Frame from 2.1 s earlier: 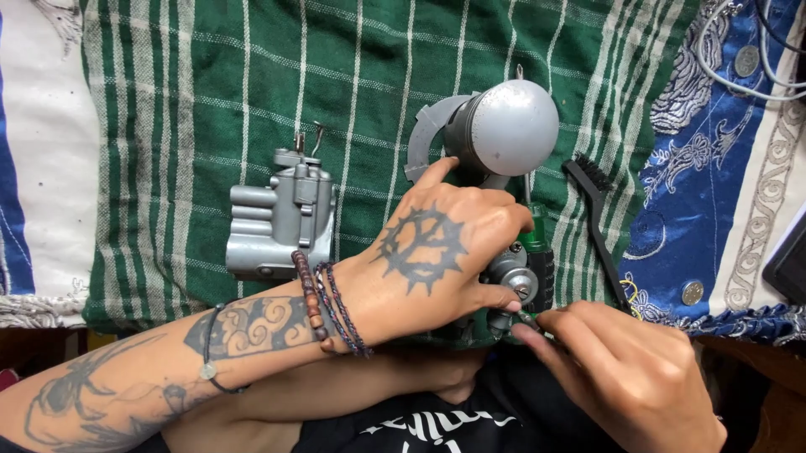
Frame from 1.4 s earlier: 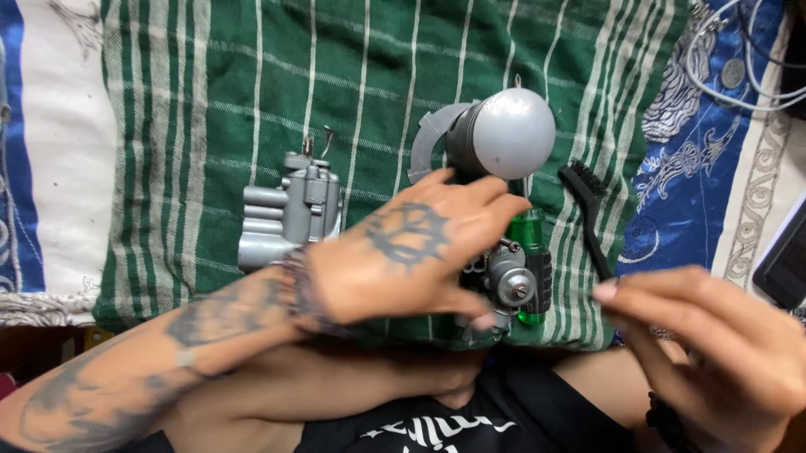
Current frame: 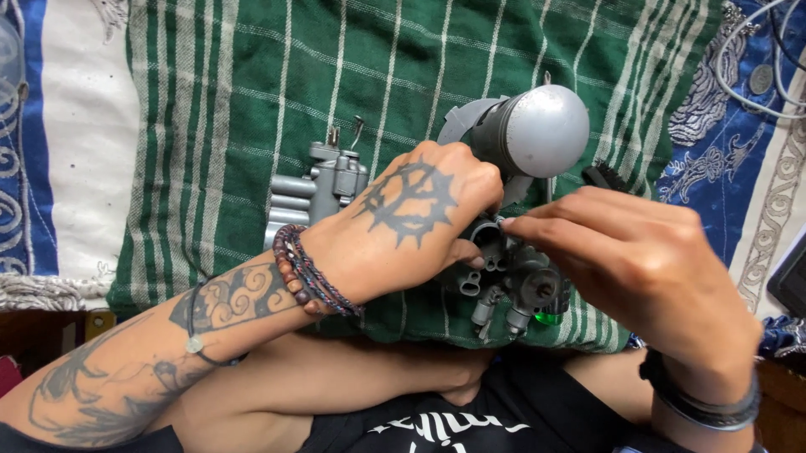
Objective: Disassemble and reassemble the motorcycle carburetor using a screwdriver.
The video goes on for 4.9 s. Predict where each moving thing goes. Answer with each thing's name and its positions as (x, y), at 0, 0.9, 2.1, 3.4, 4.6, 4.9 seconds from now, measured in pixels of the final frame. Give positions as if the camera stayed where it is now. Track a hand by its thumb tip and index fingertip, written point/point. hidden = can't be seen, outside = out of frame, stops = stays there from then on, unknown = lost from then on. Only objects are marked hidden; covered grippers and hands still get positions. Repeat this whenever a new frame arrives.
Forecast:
carburetor top cover with yellow float: (535, 287) (532, 292) (524, 303) (518, 305) (525, 297) (523, 297)
left hand: (475, 258)/(475, 206) (474, 256)/(486, 194) (472, 254)/(487, 192) (471, 260)/(476, 206) (481, 228)/(484, 208) (477, 230)/(482, 204)
right hand: (538, 234)/(511, 229) (495, 219)/(548, 235) (504, 223)/(524, 226) (499, 218)/(529, 233) (520, 218)/(519, 217) (504, 218)/(538, 234)

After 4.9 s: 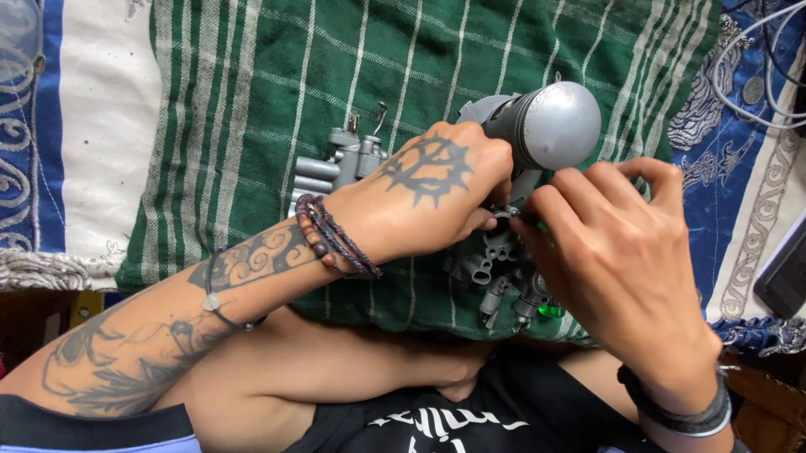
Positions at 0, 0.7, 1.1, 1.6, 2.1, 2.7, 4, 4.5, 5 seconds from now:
carburetor top cover with yellow float: (531, 288) (535, 288) (539, 277) (528, 297) (526, 300) (529, 298) hidden (554, 264) (536, 243)
gray carburetor body with open bores: (492, 253) (495, 253) (499, 252) (497, 252) (494, 249) (497, 248) (494, 243) (504, 239) (492, 221)
left hand: (487, 222)/(493, 197) (488, 223)/(494, 194) (490, 221)/(496, 195) (488, 223)/(494, 199) (488, 224)/(495, 193) (490, 222)/(497, 191) (488, 213)/(499, 187) (499, 214)/(503, 184) (458, 254)/(476, 259)
right hand: (517, 209)/(551, 225) (502, 213)/(557, 228) (550, 244)/(550, 253) (532, 269)/(536, 269) (526, 257)/(513, 258) (515, 263)/(529, 264) (473, 260)/(525, 281) (613, 226)/(600, 216) (539, 270)/(550, 195)

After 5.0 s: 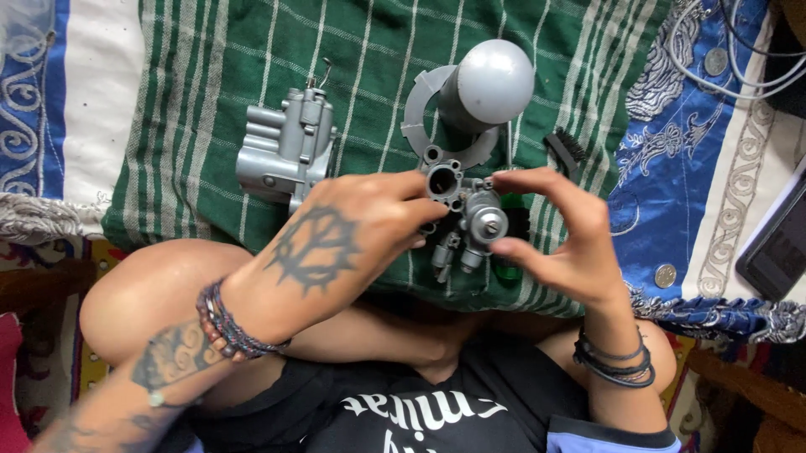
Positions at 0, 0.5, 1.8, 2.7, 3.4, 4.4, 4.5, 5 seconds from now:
carburetor top cover with yellow float: (485, 221) (474, 219) (496, 232) (485, 237) (489, 212) (483, 192) (487, 194) (493, 203)
gray carburetor body with open bores: (442, 199) (436, 188) (454, 208) (445, 237) (453, 201) (462, 197) (465, 199) (462, 219)
left hand: (414, 229)/(426, 232) (439, 213)/(422, 208) (472, 247)/(486, 257) (459, 178)/(491, 168) (472, 164)/(480, 164) (483, 167)/(486, 154) (485, 168)/(490, 153) (493, 150)/(517, 118)
right hand: (487, 245)/(498, 179) (485, 224)/(479, 189) (512, 256)/(498, 201) (504, 256)/(485, 238) (430, 255)/(474, 222) (483, 237)/(473, 244) (475, 246)/(478, 247) (529, 232)/(529, 224)

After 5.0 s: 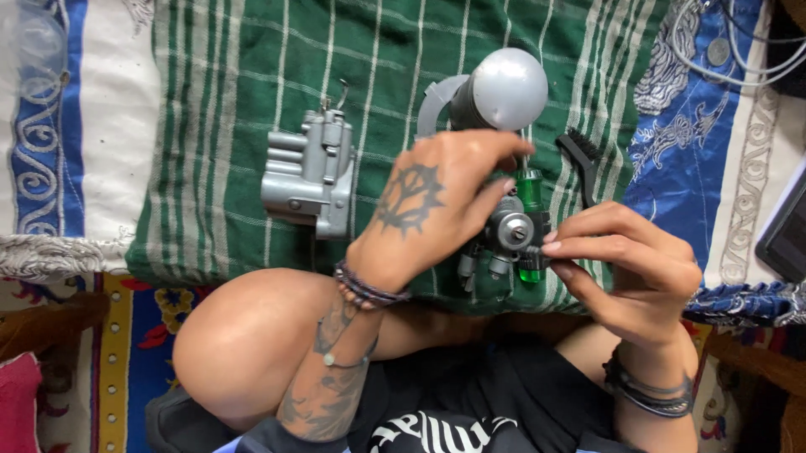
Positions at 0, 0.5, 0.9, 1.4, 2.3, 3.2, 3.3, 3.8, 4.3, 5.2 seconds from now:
carburetor top cover with yellow float: (511, 229) (508, 223) (506, 221) (503, 224) (502, 220) (503, 217) (507, 219) (514, 216) (502, 211) (491, 223)
gray carburetor body with open bores: (481, 245) (473, 228) (470, 232) (467, 233) (460, 216) (463, 206) (466, 206) (469, 206) (455, 201) (449, 211)
left hand: (508, 177)/(530, 144) (519, 189)/(516, 185) (516, 186)/(515, 180) (510, 193)/(505, 184) (481, 185)/(503, 175) (495, 246)/(526, 178) (501, 245)/(528, 185) (520, 226)/(522, 157) (499, 216)/(475, 146) (493, 226)/(470, 166)
right hand: (552, 257)/(550, 249) (534, 254)/(541, 249) (525, 249)/(523, 244) (515, 257)/(516, 249) (503, 261)/(520, 250) (526, 256)/(512, 235) (527, 254)/(512, 249) (515, 255)/(519, 245) (502, 257)/(511, 244) (498, 263)/(532, 248)

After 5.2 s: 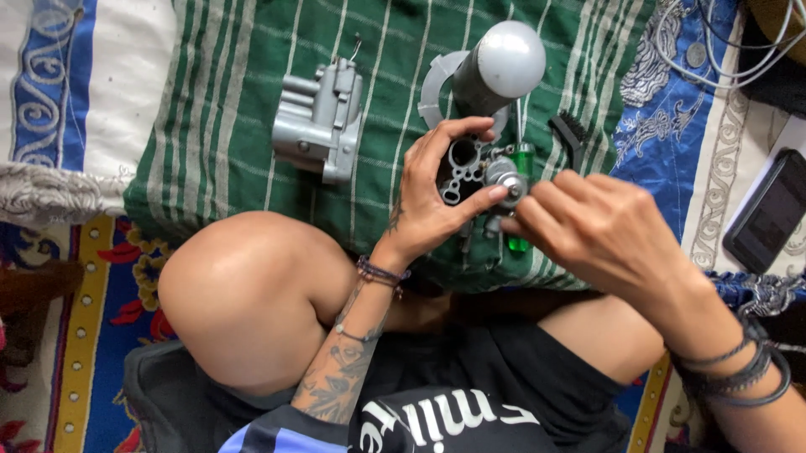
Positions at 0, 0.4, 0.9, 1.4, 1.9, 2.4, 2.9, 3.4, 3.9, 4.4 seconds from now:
carburetor top cover with yellow float: (505, 182) (501, 190) (510, 191) (515, 188) (513, 188) (512, 189) (513, 188) (512, 186) (517, 197) (514, 187)
gray carburetor body with open bores: (465, 171) (459, 177) (467, 180) (473, 177) (470, 179) (471, 181) (471, 181) (472, 181) (478, 187) (478, 187)
left hand: (507, 185)/(489, 127) (500, 189)/(483, 132) (512, 199)/(493, 129) (512, 191)/(494, 137) (510, 193)/(491, 144) (510, 194)/(493, 145) (510, 192)/(494, 145) (510, 192)/(494, 147) (513, 197)/(501, 148) (527, 198)/(499, 157)
right hand: (505, 229)/(538, 215) (551, 227)/(516, 217) (536, 229)/(531, 226) (523, 240)/(539, 227) (498, 236)/(557, 247) (533, 239)/(532, 237) (532, 253)/(530, 236) (518, 255)/(532, 227) (504, 232)/(535, 186) (539, 238)/(528, 225)

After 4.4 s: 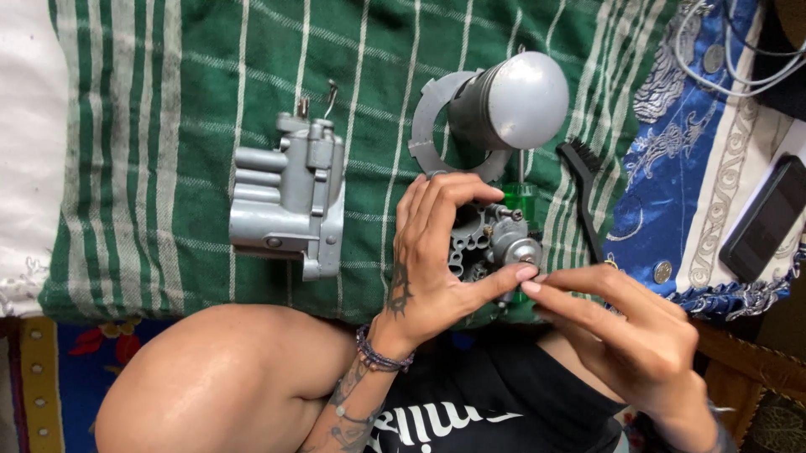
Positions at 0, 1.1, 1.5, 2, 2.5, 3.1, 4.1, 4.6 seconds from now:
carburetor top cover with yellow float: (516, 247) (499, 245) (504, 246) (510, 247) (514, 244) (523, 244) (542, 240) (597, 232)
gray carburetor body with open bores: (472, 244) (446, 244) (451, 244) (460, 246) (465, 246) (469, 234) stops
left hand: (533, 264)/(496, 204) (519, 262)/(487, 197) (514, 263)/(494, 198) (522, 259)/(495, 194) (529, 263)/(498, 196) (484, 235)/(502, 182) (474, 225)/(500, 186) (490, 233)/(502, 186)
right hand: (545, 304)/(532, 288) (522, 302)/(582, 301) (548, 307)/(536, 279) (556, 286)/(538, 272) (531, 303)/(567, 277) (497, 279)/(542, 219) (538, 259)/(573, 212) (632, 251)/(625, 203)

